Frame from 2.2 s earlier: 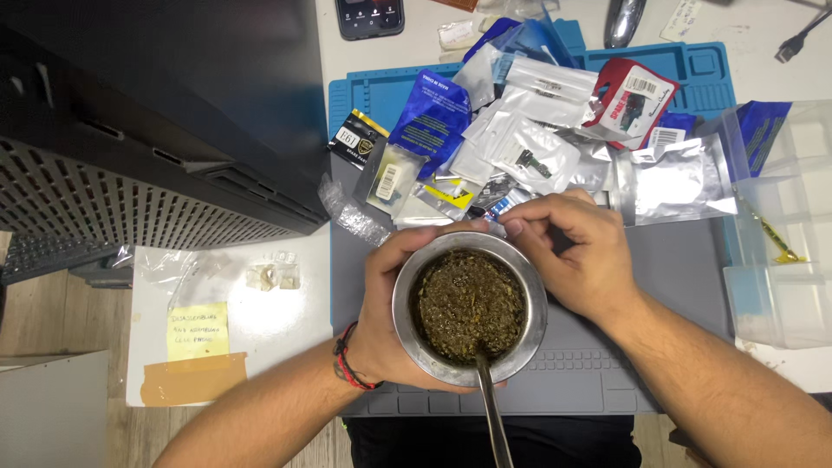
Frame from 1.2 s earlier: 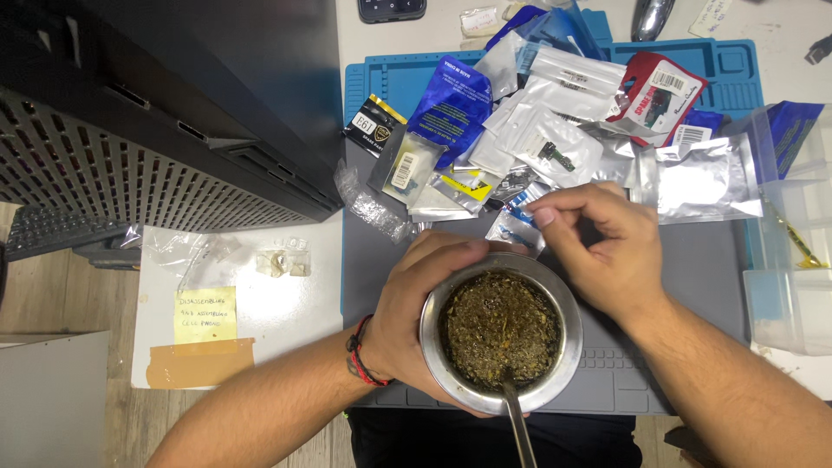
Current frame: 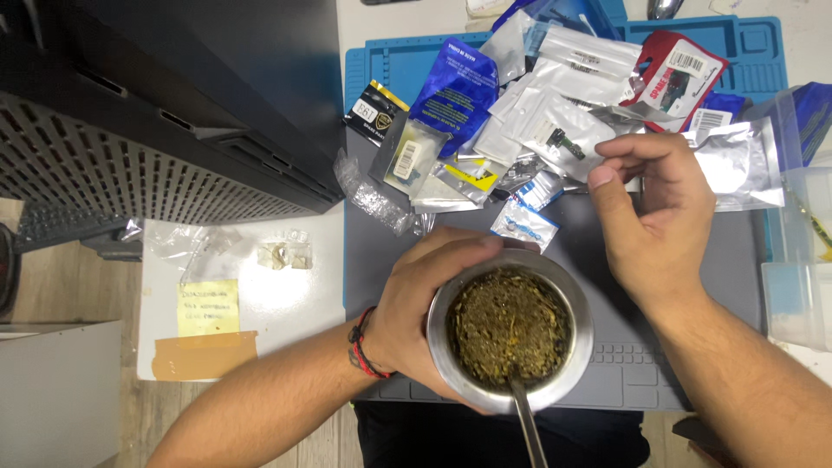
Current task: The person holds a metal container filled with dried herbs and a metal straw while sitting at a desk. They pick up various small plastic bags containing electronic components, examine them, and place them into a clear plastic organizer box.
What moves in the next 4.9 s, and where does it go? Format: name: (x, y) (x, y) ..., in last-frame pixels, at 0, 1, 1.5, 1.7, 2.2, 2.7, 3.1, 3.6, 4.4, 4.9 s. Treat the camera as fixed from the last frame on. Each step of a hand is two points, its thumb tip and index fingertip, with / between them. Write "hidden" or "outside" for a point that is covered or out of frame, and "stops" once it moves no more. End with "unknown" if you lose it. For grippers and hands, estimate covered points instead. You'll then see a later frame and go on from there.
metal mate cup with herbs and straw: (510, 330) (489, 281) (494, 283) (490, 280) (480, 277) (484, 286) (478, 285) (453, 265) stops
white pouch with black flex component: (562, 138) (562, 138) (562, 138) (562, 138) (562, 138) (562, 138) (562, 138) (558, 144) (773, 49) (679, 140)
left hand: (492, 409)/(494, 247) (498, 369)/(456, 193) (512, 373)/(459, 179) (512, 365)/(463, 182) (507, 359)/(450, 196) (512, 372)/(455, 205) (506, 371)/(445, 205) (491, 350)/(408, 187) (489, 350)/(404, 187) (490, 350)/(413, 187)
right hand: (601, 166)/(610, 152) (550, 273)/(531, 214) (527, 317)/(526, 225) (527, 310)/(527, 223) (528, 294)/(526, 227) (552, 208)/(547, 229) (599, 170)/(612, 144) (557, 183)/(575, 134) outside (656, 191)/(705, 110)

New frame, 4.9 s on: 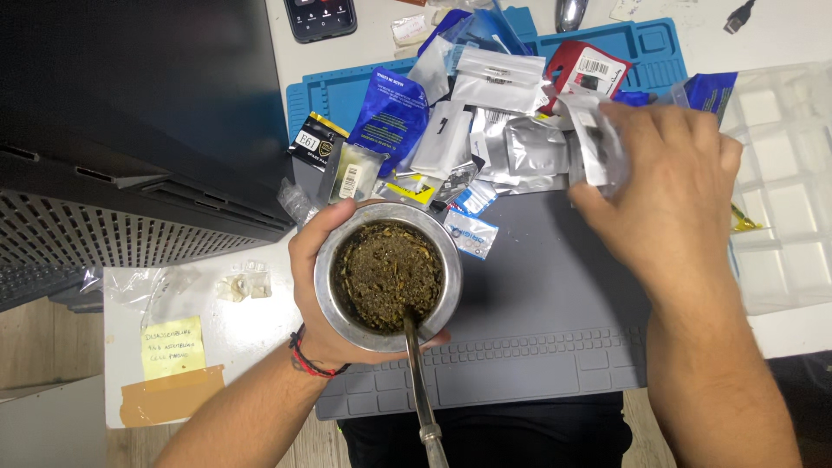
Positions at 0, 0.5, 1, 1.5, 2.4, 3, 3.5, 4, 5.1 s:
white pouch with black flex component: (593, 138) hidden hidden hidden hidden hidden hidden hidden (616, 134)
bunch of silver foil bags: (526, 149) (526, 149) (555, 130) (556, 113) (585, 131) (588, 142) (565, 132) (574, 110) (574, 110)
small antistatic bag with yellow label: hidden hidden hidden hidden hidden hidden hidden (538, 138) (527, 187)
left hand: (431, 352)/(340, 209) (437, 350)/(347, 208) (437, 353)/(352, 210) (439, 355)/(355, 211) (440, 357)/(355, 209) (441, 357)/(355, 213) stops
right hand: (579, 186)/(607, 110) (552, 155)/(573, 91) (600, 114)/(623, 91) (604, 136)/(623, 111) (612, 130)/(611, 101) (633, 107)/(620, 100) (601, 102)/(611, 78) (568, 137)/(644, 42) (512, 184)/(550, 97)

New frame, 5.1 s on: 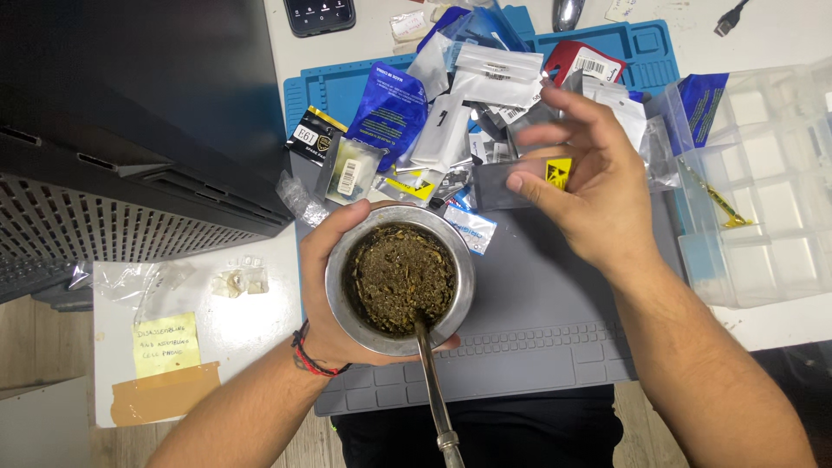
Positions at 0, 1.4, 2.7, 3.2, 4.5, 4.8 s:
metal mate cup with herbs and straw: (399, 279) (414, 292) (442, 337) (431, 292) (466, 258) (475, 247)
small antistatic bag with yellow label: (523, 183) (471, 173) (211, 300) stops
left hand: (443, 353)/(357, 209) (449, 373)/(378, 225) (464, 416)/(414, 265) (465, 363)/(403, 227) (266, 364)/(204, 342) (260, 340)/(191, 324)
right hand: (509, 180)/(546, 95) (521, 171)/(500, 143) (442, 161)/(401, 178) (522, 340)/(460, 231) (479, 327)/(484, 197) (482, 320)/(500, 188)

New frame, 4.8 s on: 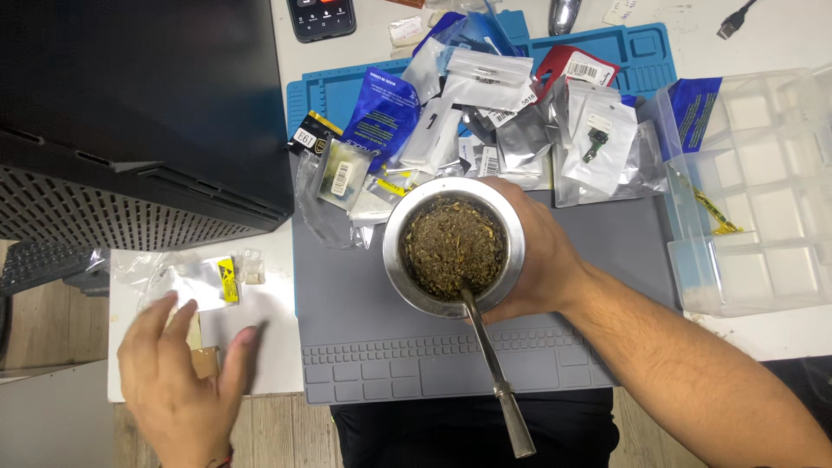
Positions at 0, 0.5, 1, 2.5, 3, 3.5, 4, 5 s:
metal mate cup with herbs and straw: (454, 247) (470, 223) (453, 264) (456, 304) (439, 258) (365, 202) (309, 173) (285, 167)
left hand: (251, 328)/(188, 310) (476, 321)/(430, 141) (453, 328)/(428, 202) (431, 340)/(429, 228) (444, 326)/(425, 190) (401, 273)/(329, 142) (355, 239)/(272, 125) (340, 236)/(240, 118)
right hand: (461, 319)/(478, 190) (470, 308)/(492, 163) (461, 305)/(475, 201) (464, 276)/(460, 231) (451, 317)/(456, 199) (441, 255)/(445, 240) (438, 252)/(432, 236) (455, 245)/(443, 218)

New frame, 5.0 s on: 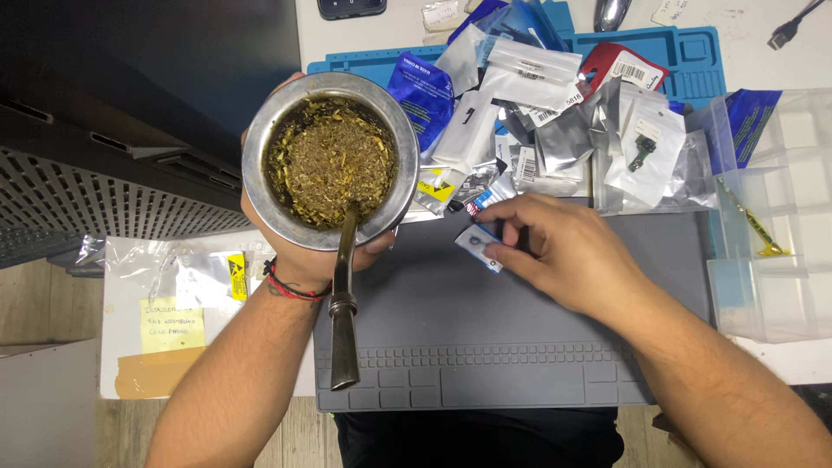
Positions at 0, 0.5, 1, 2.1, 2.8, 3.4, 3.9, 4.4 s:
metal mate cup with herbs and straw: (330, 161) (336, 165) (334, 166) (378, 198) (469, 301) (487, 320) (492, 330) (492, 332)
small blue and white packet: (481, 246) (511, 212) (498, 204) (464, 245) hidden hidden hidden hidden
left hand: (385, 241)/(284, 103) (390, 246)/(294, 104) (387, 250)/(289, 108) (421, 281)/(329, 133) (465, 380)/(445, 217) (479, 389)/(457, 235) (487, 393)/(467, 248) (490, 393)/(470, 254)
right hand: (491, 251)/(479, 223) (514, 217)/(515, 230) (516, 210)/(488, 235) (496, 259)/(462, 242) (502, 264)/(520, 265) (498, 258)/(521, 266) (497, 266)/(494, 258) (495, 268)/(499, 267)

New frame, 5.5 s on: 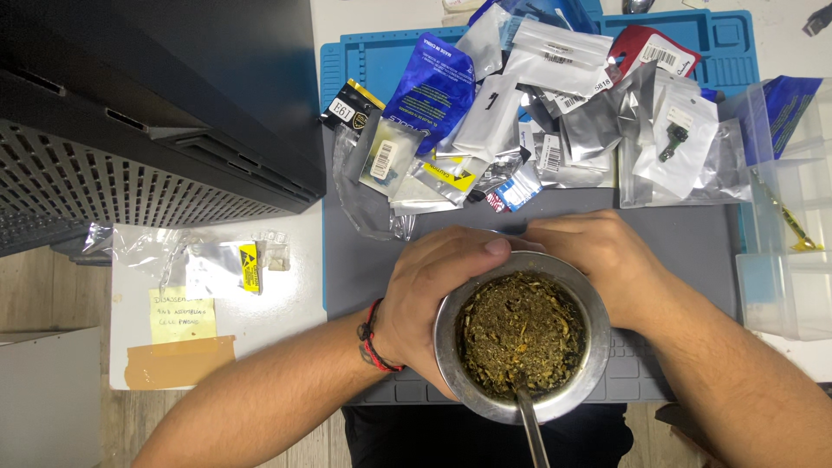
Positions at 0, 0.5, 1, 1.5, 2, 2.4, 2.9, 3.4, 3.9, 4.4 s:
metal mate cup with herbs and straw: (521, 337) (520, 335) (457, 240) (427, 202) (427, 206) (430, 209) (431, 212) (443, 231) (499, 296) (508, 310)
small blue and white packet: hidden hidden hidden (503, 251) (507, 253) (522, 232) (517, 225) hidden hidden hidden
left hand: (509, 397)/(497, 255) (506, 398)/(494, 252) (484, 327)/(396, 157) (470, 280)/(360, 120) (470, 292)/(360, 124) (470, 297)/(362, 127) (473, 300)/(364, 130) (475, 319)/(382, 144) (507, 380)/(464, 217) (503, 391)/(472, 230)
right hand: (517, 263)/(518, 263) (521, 255)/(552, 275) (534, 241)/(549, 250) (501, 268)/(490, 232) (508, 247)/(498, 226) (520, 219)/(516, 202) (517, 233)/(515, 201) (520, 238)/(516, 230) (523, 231)/(521, 218) (525, 214)/(516, 218)

